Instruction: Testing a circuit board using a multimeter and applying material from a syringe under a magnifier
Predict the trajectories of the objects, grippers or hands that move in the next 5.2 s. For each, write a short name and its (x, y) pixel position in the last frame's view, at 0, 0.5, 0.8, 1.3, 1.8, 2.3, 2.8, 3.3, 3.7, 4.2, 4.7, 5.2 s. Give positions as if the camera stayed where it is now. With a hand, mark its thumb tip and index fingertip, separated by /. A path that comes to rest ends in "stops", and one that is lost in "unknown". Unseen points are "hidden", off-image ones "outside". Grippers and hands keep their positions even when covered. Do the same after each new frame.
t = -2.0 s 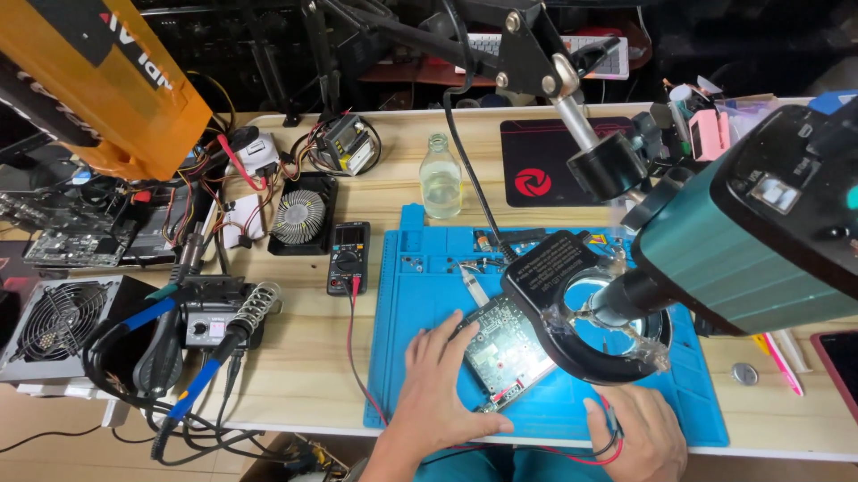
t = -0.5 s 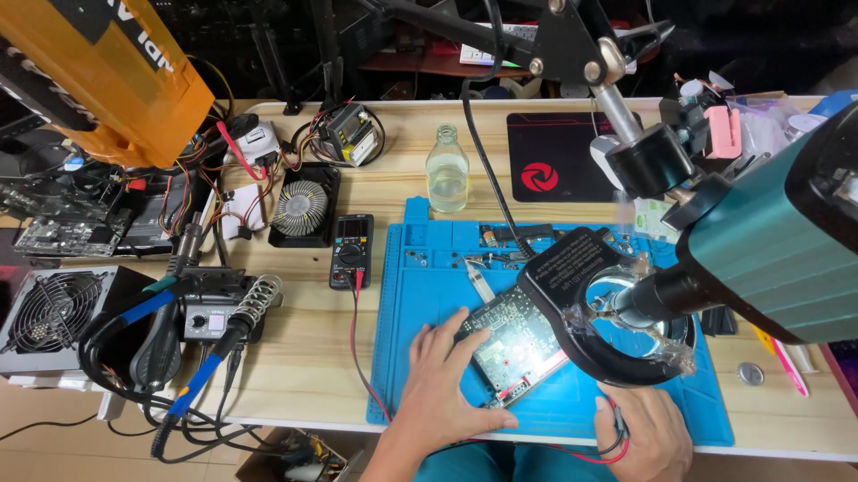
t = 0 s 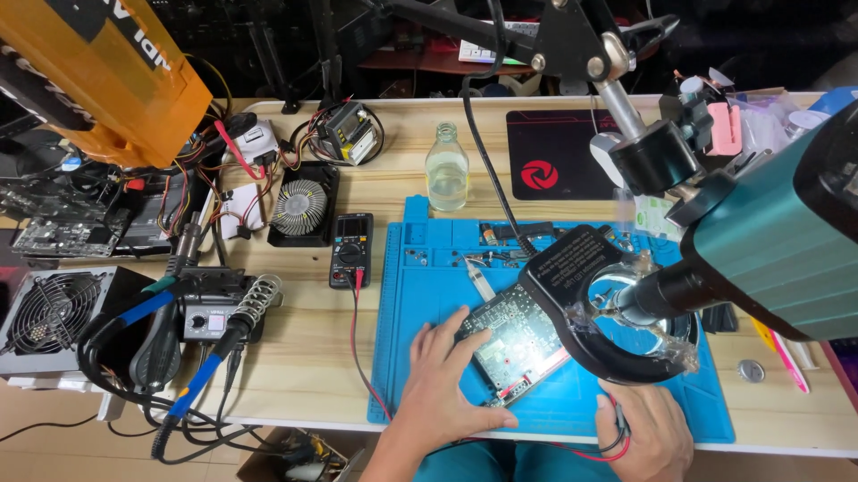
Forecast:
black digital multimeter: (351, 250) (351, 250) (351, 250) (351, 250) (351, 250) (353, 245) (359, 296) (439, 390) (455, 405) (477, 440) (484, 411) (495, 417)
red test probe: (613, 404) (611, 404) (610, 404) (595, 417) (576, 433) (590, 392) (557, 431) (489, 373) (501, 403) (550, 373) (545, 406) (526, 408)
black test probe: (621, 420) (619, 420) (618, 420) (622, 423) (584, 428) (603, 393) (570, 427) (506, 370) (517, 400) (565, 375) (564, 408) (543, 405)
left hand: (517, 421)/(490, 334) (516, 422)/(490, 336) (515, 422)/(491, 335) (512, 419)/(487, 334) (559, 464)/(574, 447) (388, 269)/(332, 231) (363, 328)/(384, 299) (431, 413)/(464, 371) (454, 421)/(478, 389) outside/(489, 421) (479, 451)/(472, 392) (485, 459)/(477, 398)
right hand: (605, 395)/(603, 382) (605, 395)/(604, 380) (605, 395)/(603, 381) (609, 396)/(602, 380) (596, 465)/(587, 447) (606, 439)/(596, 417) outside/(554, 455) (473, 427)/(483, 408) (484, 447)/(493, 437) (534, 414)/(542, 400) (518, 454)/(534, 440) (494, 449)/(517, 449)

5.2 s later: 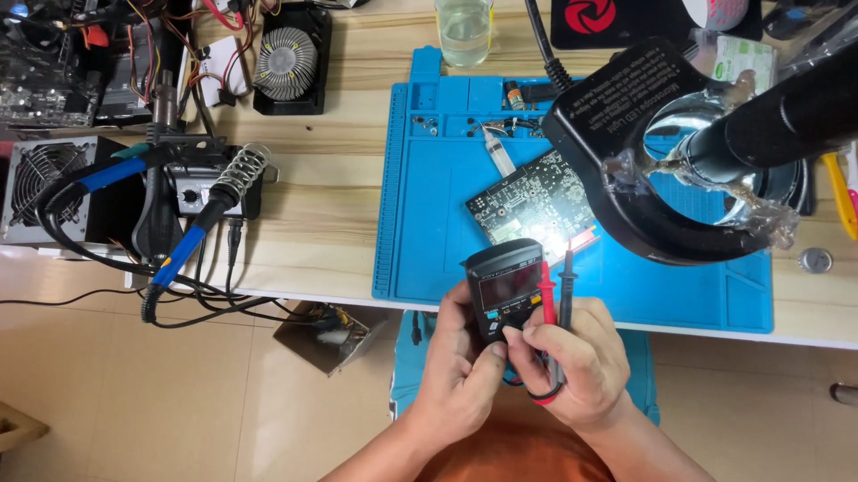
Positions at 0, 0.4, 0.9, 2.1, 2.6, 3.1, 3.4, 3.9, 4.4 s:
black digital multimeter: (509, 303) (504, 303) (495, 300) (350, 144) stops
red test probe: (547, 295) (554, 287) (552, 292) (651, 282) (639, 313) (599, 359) (570, 393) (725, 309) hidden
black test probe: (567, 292) (573, 284) (574, 289) (663, 288) (648, 317) (592, 358) (549, 389) (398, 259) (501, 210)
left hand: (496, 343)/(492, 282) (504, 349)/(484, 288) (498, 345)/(478, 291) (354, 141)/(343, 131) (366, 206)/(318, 181) (555, 345)/(589, 331) (530, 352)/(549, 347) (412, 266)/(422, 245) (525, 207)/(524, 213)
right hand: (507, 334)/(533, 335) (520, 330)/(542, 328) (511, 337)/(534, 331) (632, 281)/(638, 268) (622, 288)/(619, 277) (565, 380)/(551, 371) (559, 396)/(565, 360) (703, 289)/(706, 275) (622, 229)/(628, 214)

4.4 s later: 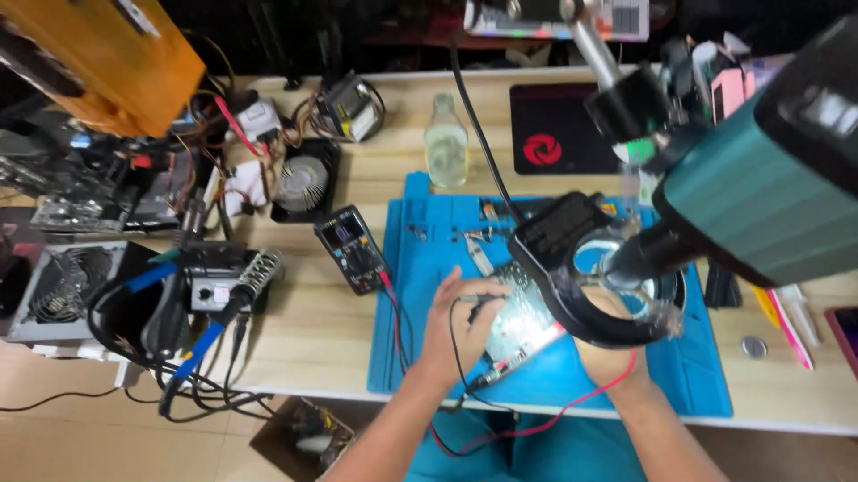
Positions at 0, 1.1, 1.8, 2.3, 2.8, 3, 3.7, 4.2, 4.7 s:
black test probe: (480, 299) (494, 307) stops
left hand: (499, 296)/(500, 301) (509, 315)/(520, 309) (509, 319)/(512, 316) stops
right hand: (580, 313)/(584, 301) (551, 323)/(550, 302) (549, 319)/(547, 305) (558, 331)/(550, 322) (551, 327)/(549, 314) (552, 327)/(546, 316) (550, 319)/(540, 313) stops

